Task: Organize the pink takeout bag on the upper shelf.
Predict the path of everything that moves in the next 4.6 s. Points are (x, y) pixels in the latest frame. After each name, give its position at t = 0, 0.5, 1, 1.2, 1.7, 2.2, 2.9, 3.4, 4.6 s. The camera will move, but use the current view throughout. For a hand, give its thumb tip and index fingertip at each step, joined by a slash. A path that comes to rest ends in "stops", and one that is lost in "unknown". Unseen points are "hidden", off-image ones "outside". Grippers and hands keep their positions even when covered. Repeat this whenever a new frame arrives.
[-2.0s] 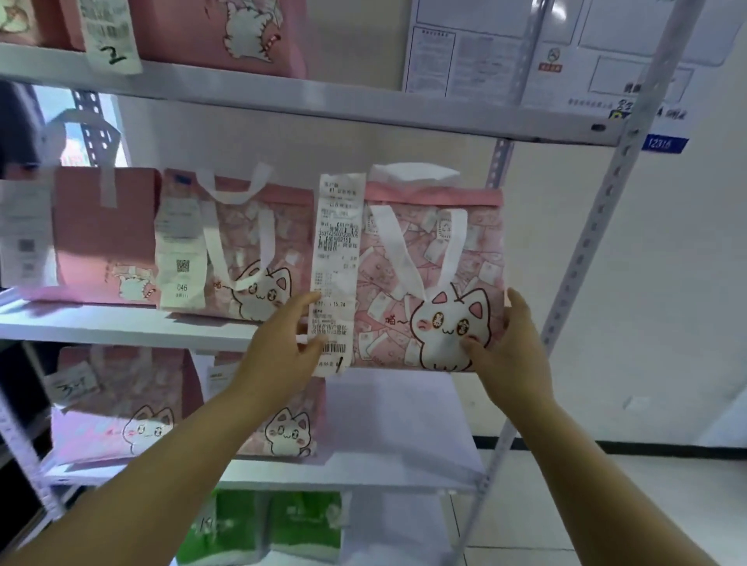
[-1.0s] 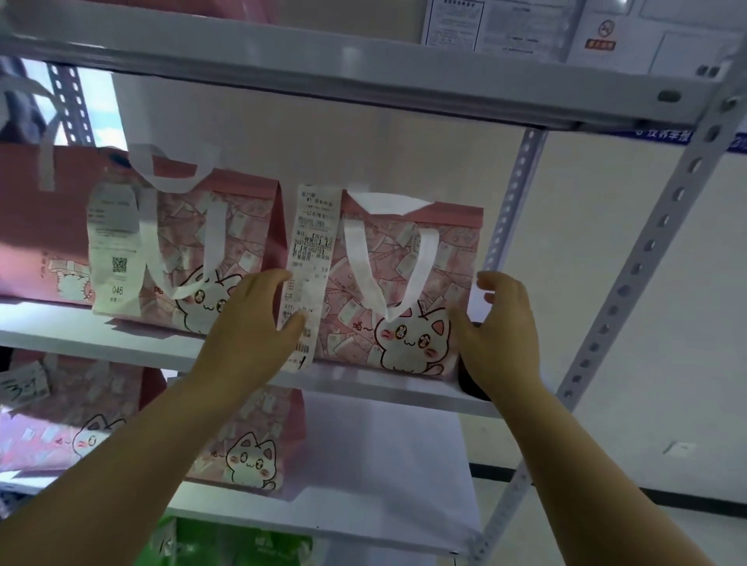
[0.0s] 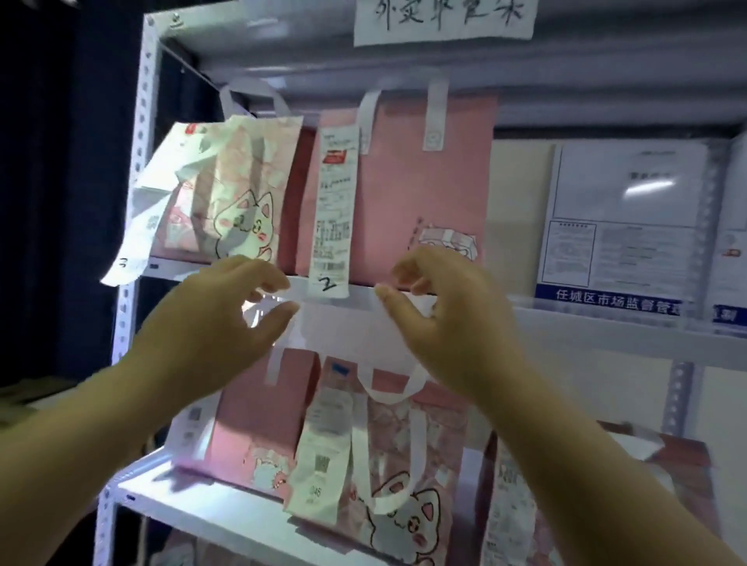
pink cat-pattern takeout bag with receipt 3: (222, 193) (222, 193) (221, 195) (218, 191) (208, 172) (162, 102) (657, 117) (728, 152) (690, 219)
left hand: (293, 304)/(286, 285) (148, 236)/(143, 214) (156, 216)/(143, 182) (155, 214)/(139, 182) (115, 199)/(110, 170) outside (463, 215)/(456, 124) (576, 239)/(572, 174) (584, 273)/(574, 220)
right hand: (374, 285)/(386, 273) (223, 222)/(243, 197) (265, 227)/(262, 188) (273, 224)/(263, 191) (273, 214)/(254, 163) (278, 187)/(256, 111) outside outside outside

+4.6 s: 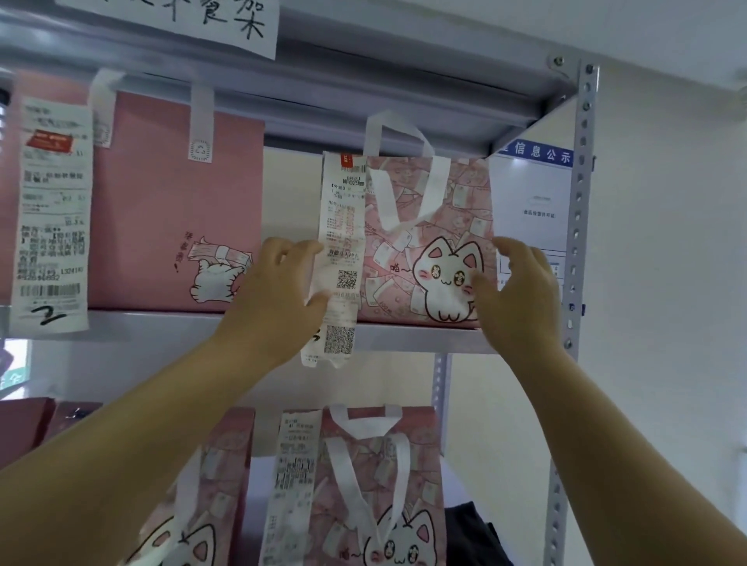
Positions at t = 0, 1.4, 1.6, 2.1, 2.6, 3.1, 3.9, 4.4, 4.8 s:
pink cat-pattern takeout bag with receipt 1: (362, 496) (362, 496) (362, 496) (362, 496) (362, 496) (366, 489) (365, 552) (116, 439) outside
plain pink takeout bag with receipt 2: (134, 204) (149, 202) (144, 202) (150, 175) stops
left hand: (328, 287)/(319, 239) (77, 288)/(45, 251) (65, 283)/(25, 229) (180, 404)/(163, 356) (280, 564)/(261, 530) (281, 540)/(272, 530) outside outside unknown
right hand: (476, 269)/(495, 235) (219, 297)/(252, 271) (222, 288)/(255, 261) (293, 403)/(308, 383) (427, 565)/(445, 562) (435, 553)/(439, 543) outside outside outside

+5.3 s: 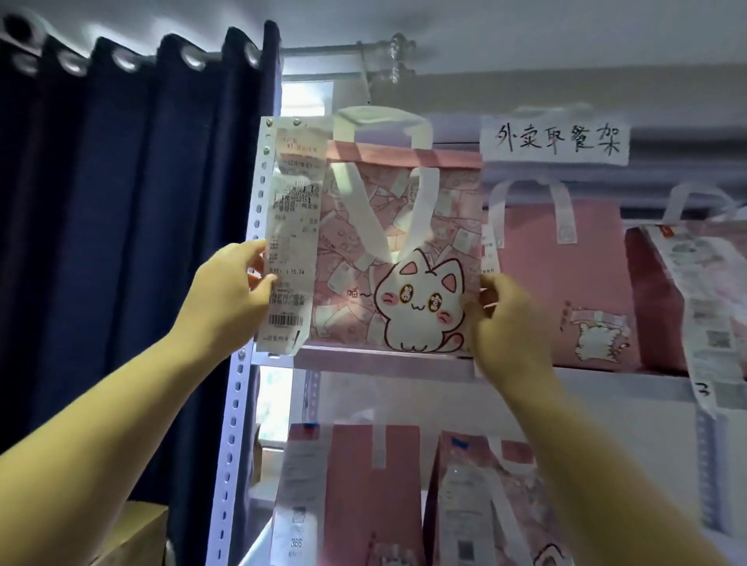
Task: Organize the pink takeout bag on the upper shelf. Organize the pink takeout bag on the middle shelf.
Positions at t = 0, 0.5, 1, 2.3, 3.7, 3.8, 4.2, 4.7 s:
pink cat-pattern takeout bag with receipt 1: (379, 247) (365, 271) (364, 284) (346, 306) stops
plain pink takeout bag with receipt 2: (566, 286) (566, 286) (566, 286) (538, 285) (502, 336) stops
left hand: (274, 274)/(288, 257) (279, 286)/(281, 265) (287, 306)/(281, 301) (488, 347)/(463, 305) (468, 484)/(450, 475) (438, 506)/(424, 500) outside outside
right hand: (462, 282)/(467, 279) (435, 293)/(435, 285) (420, 319)/(419, 306) (579, 360)/(629, 315) (556, 474)/(556, 462) (528, 494)/(529, 483) (434, 546)/(436, 538) outside

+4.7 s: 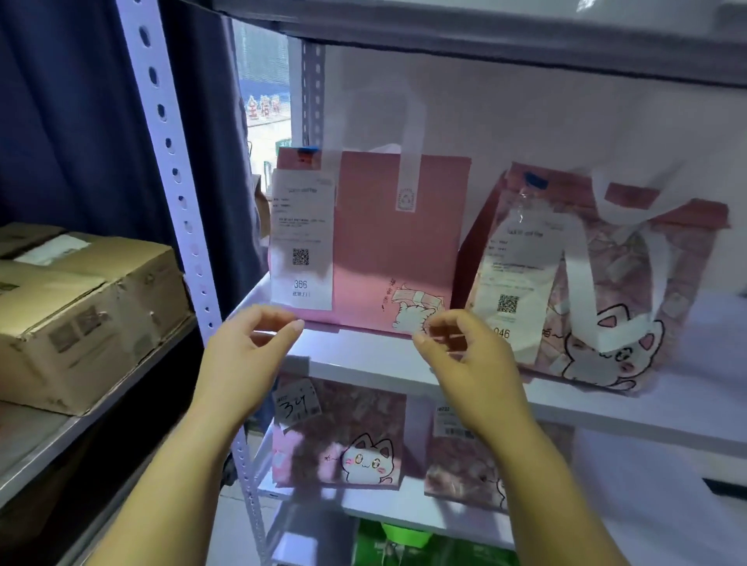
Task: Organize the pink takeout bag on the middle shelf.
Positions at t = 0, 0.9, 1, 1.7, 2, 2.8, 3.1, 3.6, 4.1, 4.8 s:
plain pink takeout bag with receipt 366: (371, 243) (373, 250) (373, 248) (368, 250) (369, 283) outside outside outside (692, 512) (703, 511)
left hand: (298, 318)/(299, 322) (278, 253)/(282, 247) (278, 257)/(281, 250) (252, 279)/(250, 250) (229, 332)/(216, 311) outside outside (638, 565)/(637, 541) (628, 547)/(632, 509) (628, 545)/(583, 492)
right hand: (417, 332)/(422, 324) (404, 269)/(458, 233) (407, 263)/(457, 233) (440, 289)/(466, 256) (492, 350)/(506, 298) outside outside outside outside outside

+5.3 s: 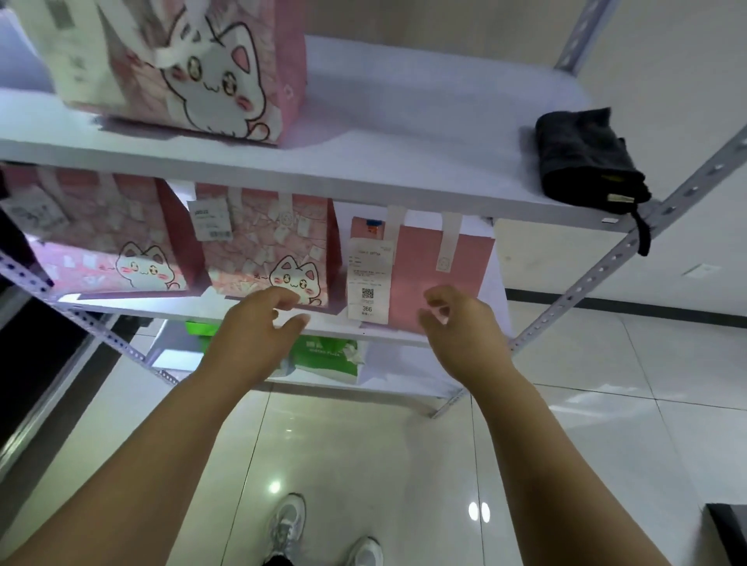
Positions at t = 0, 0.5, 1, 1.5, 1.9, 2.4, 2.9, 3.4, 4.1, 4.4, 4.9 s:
pink cat-pattern takeout bag with receipt 046: (163, 64) (163, 64) (163, 64) (163, 64) outside (429, 39) (481, 78) (548, 101) stops
left hand: (306, 312)/(303, 298) (99, 231)/(104, 225) outside (57, 80)/(2, 19) (93, 82)/(70, 25) (265, 93)/(258, 52) (334, 117)/(330, 78) (237, 126)/(237, 102) (5, 289)/(2, 288) outside outside
right hand: (420, 307)/(423, 293) (239, 223)/(242, 207) (70, 158)/(80, 142) (237, 117)/(298, 56) (281, 116)/(289, 72) (462, 120)/(492, 84) (509, 147)/(534, 120) (420, 138)/(435, 117) (149, 292)/(138, 288) (106, 294)/(113, 292) (74, 282)/(82, 271)

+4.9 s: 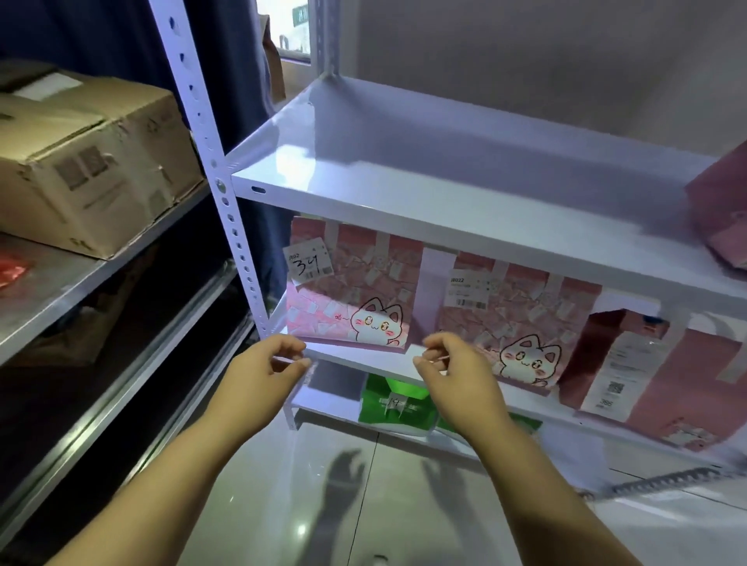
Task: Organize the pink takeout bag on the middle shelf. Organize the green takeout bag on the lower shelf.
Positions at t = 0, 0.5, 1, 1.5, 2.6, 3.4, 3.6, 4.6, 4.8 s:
pink cat-pattern takeout bag with label 39: (353, 286) (355, 283) (365, 298) (334, 374) (695, 115) (719, 109) (726, 103) (729, 118) (729, 118)
left hand: (306, 360)/(308, 353) (313, 320)/(301, 305) (304, 332)/(305, 312) (239, 417)/(247, 407) (357, 213)/(363, 205) (536, 152)/(544, 133) (548, 155)/(547, 127) (406, 439)/(405, 434) (382, 483)/(381, 483)
right hand: (415, 355)/(418, 344) (399, 323)/(418, 310) (406, 340)/(420, 331) (422, 411)/(416, 407) outside outside outside (621, 503)/(623, 496) (566, 535)/(572, 533)

